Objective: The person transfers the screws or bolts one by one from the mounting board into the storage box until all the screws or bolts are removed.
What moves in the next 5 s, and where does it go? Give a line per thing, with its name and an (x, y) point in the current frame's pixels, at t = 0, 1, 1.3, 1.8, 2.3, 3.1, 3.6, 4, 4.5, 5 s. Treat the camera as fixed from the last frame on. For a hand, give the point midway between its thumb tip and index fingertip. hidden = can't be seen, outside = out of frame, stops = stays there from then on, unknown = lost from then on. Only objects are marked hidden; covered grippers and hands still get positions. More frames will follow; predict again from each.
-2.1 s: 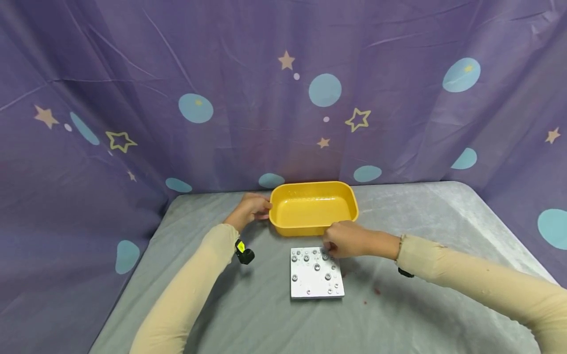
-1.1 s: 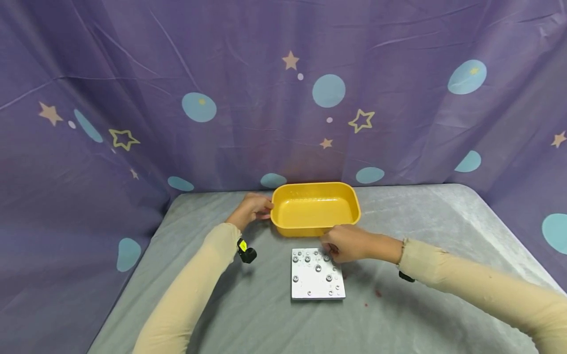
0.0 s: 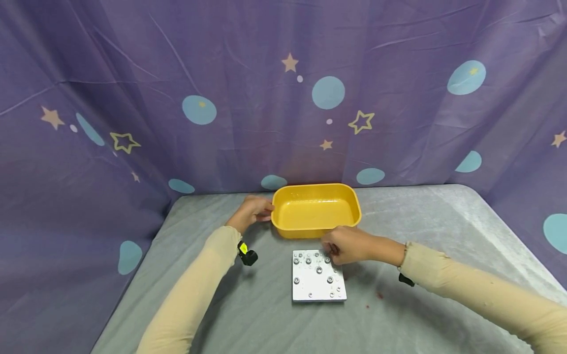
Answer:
small metal screw: hidden (331, 250) (332, 250) (330, 238) (326, 205) (323, 179) (324, 182) (326, 187) (328, 195) (327, 202)
right hand: (327, 256) (325, 249) (323, 248) (322, 236) (317, 204) (314, 174) (315, 175) (318, 181) (318, 190) (318, 197)

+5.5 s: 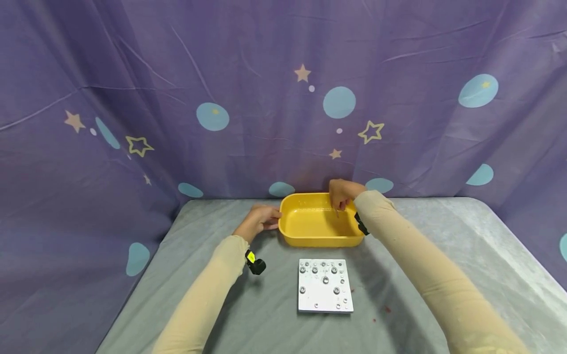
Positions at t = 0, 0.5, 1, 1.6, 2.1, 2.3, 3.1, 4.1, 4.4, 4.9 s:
small metal screw: (338, 213) (337, 214) (337, 216) (335, 214) (323, 217) stops
right hand: (330, 209) (329, 211) (331, 215) (333, 205) (332, 205) (331, 206) (321, 239) (336, 280) stops

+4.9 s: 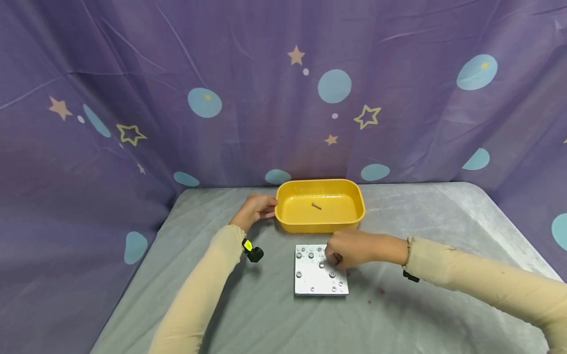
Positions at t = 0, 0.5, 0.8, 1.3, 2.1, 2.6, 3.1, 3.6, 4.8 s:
small metal screw: (338, 265) hidden hidden hidden hidden hidden hidden hidden (334, 239)
right hand: (332, 267) (332, 269) (333, 268) (333, 268) (332, 270) (333, 270) (332, 270) (332, 269) (326, 237)

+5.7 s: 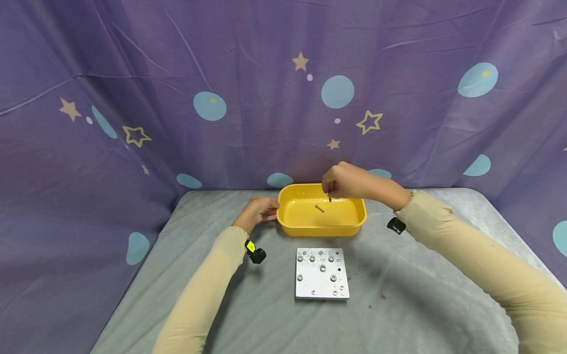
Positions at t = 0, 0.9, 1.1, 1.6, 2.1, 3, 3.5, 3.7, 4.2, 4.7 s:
small metal screw: (330, 198) (331, 187) (332, 189) (334, 193) (336, 198) (336, 205) stops
right hand: (322, 196) (320, 183) (320, 186) (324, 189) (326, 195) (327, 203) stops

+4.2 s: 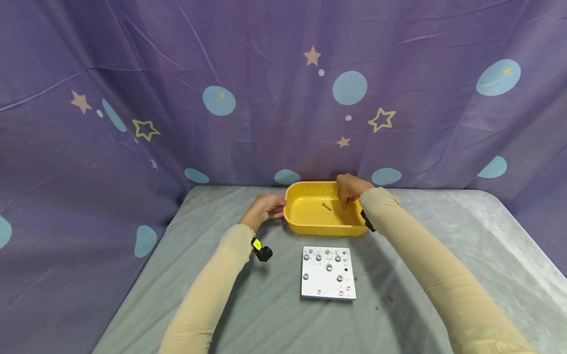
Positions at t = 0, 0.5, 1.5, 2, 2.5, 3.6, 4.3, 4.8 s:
right hand: (337, 203) (337, 203) (337, 202) (339, 200) (341, 197) (323, 225) (324, 245) (320, 261)

